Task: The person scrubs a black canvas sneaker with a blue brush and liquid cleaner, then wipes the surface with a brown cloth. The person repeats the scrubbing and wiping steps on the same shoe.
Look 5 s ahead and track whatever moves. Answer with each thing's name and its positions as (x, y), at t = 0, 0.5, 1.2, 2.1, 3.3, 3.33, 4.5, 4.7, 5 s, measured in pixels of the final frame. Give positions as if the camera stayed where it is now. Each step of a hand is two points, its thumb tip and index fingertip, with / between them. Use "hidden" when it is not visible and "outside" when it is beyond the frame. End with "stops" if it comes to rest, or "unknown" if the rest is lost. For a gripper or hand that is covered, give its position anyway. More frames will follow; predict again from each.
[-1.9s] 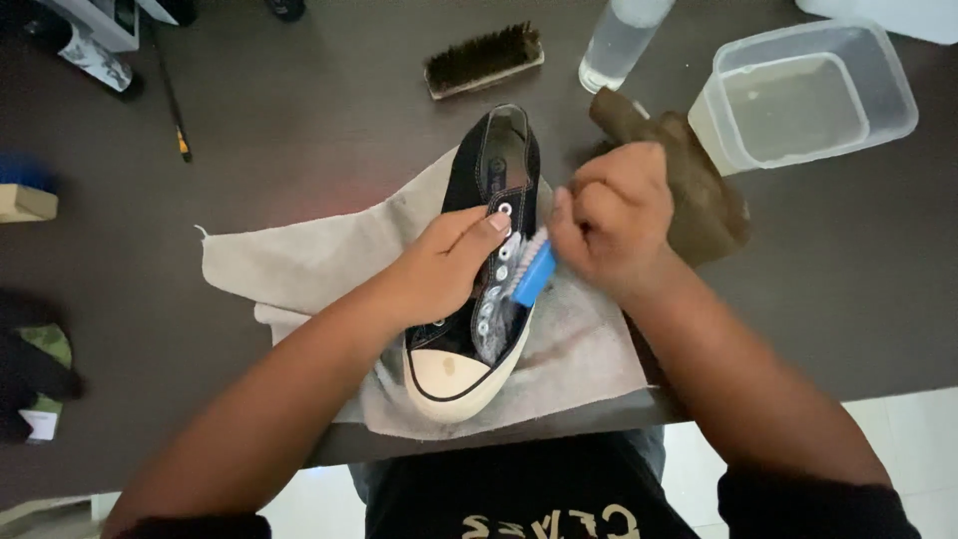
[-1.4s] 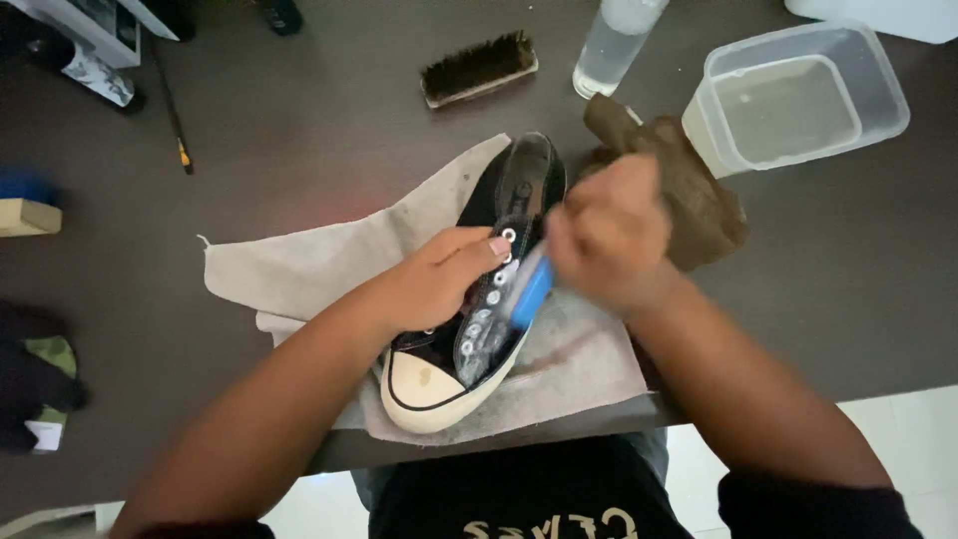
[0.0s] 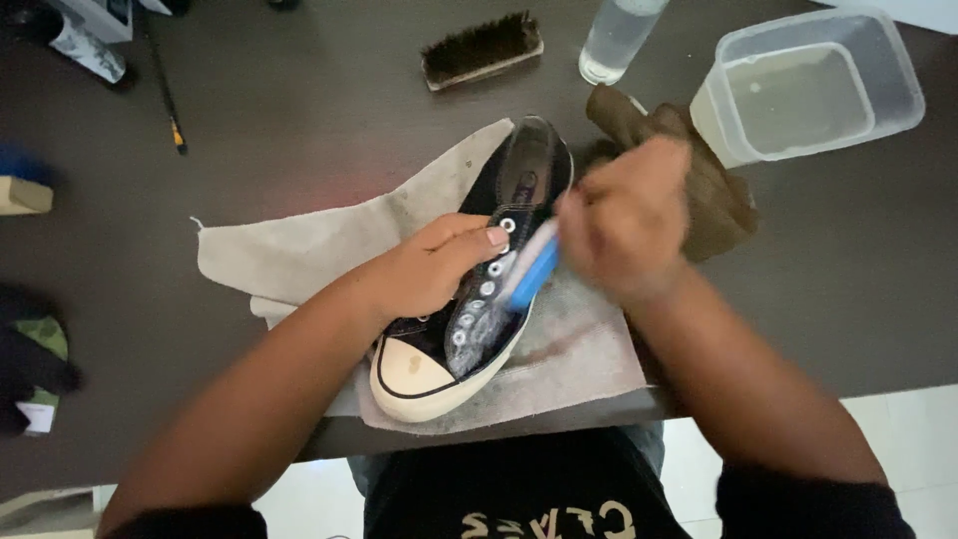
blue scrub brush with white bristles: (533, 268) (503, 324) (533, 272) (495, 346) (498, 339) (511, 310) (513, 307) (521, 294) (527, 270)
left hand: (497, 235)/(514, 283) (491, 238)/(514, 280) (497, 243)/(505, 293) (519, 244)/(514, 304) (521, 230)/(518, 288) (518, 225)/(516, 284) (501, 212)/(506, 277) (508, 219)/(507, 283) (511, 216)/(507, 282)
right hand: (567, 192)/(593, 228) (573, 182)/(601, 224) (493, 294)/(538, 308) (594, 178)/(629, 230) (514, 248)/(535, 275) (522, 236)/(548, 269) (537, 225)/(572, 259) (547, 204)/(588, 244) (573, 175)/(608, 230)

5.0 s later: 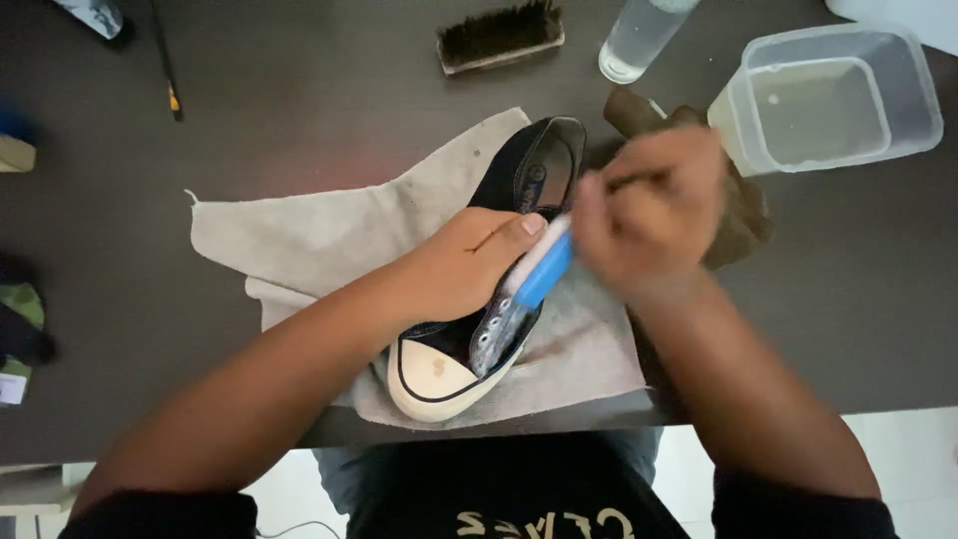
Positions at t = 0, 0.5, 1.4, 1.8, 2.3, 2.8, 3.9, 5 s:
blue scrub brush with white bristles: (542, 265) (510, 317) (536, 268) (490, 345) (523, 293) (559, 244) (563, 261) (562, 285)
left hand: (527, 208)/(518, 277) (528, 215)/(532, 273) (517, 206)/(514, 266) (495, 192)/(505, 252) (504, 200)/(501, 258) (525, 214)/(510, 272) (534, 222)/(507, 278) (551, 233)/(506, 296)
right hand: (598, 169)/(628, 229) (570, 223)/(561, 247) (596, 177)/(615, 237) (509, 264)/(546, 301) (569, 199)/(599, 249) (627, 151)/(641, 211) (625, 171)/(647, 228) (614, 188)/(646, 244)

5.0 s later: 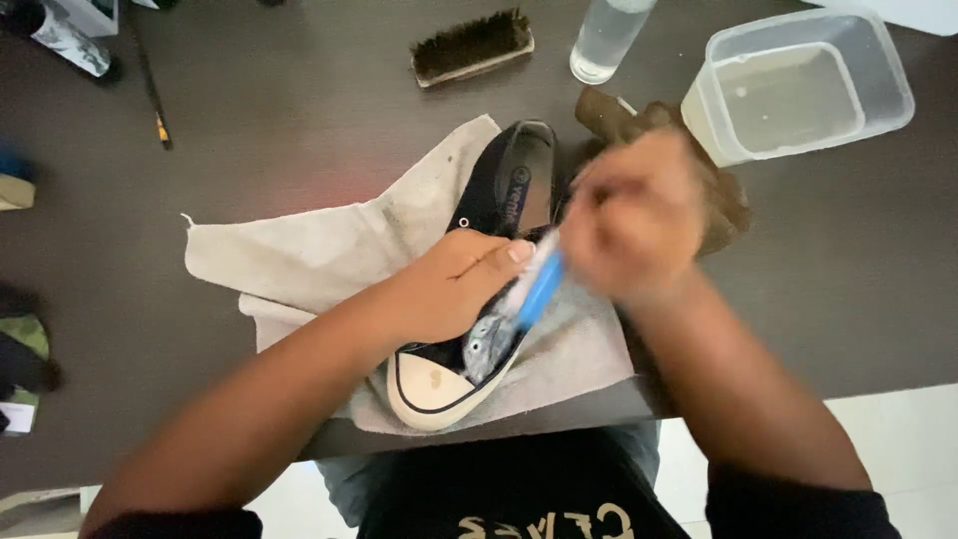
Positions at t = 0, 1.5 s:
blue scrub brush with white bristles: (537, 284) (516, 331)
left hand: (524, 235)/(485, 298) (508, 325)/(489, 320)
right hand: (579, 187)/(616, 239) (543, 240)/(579, 292)

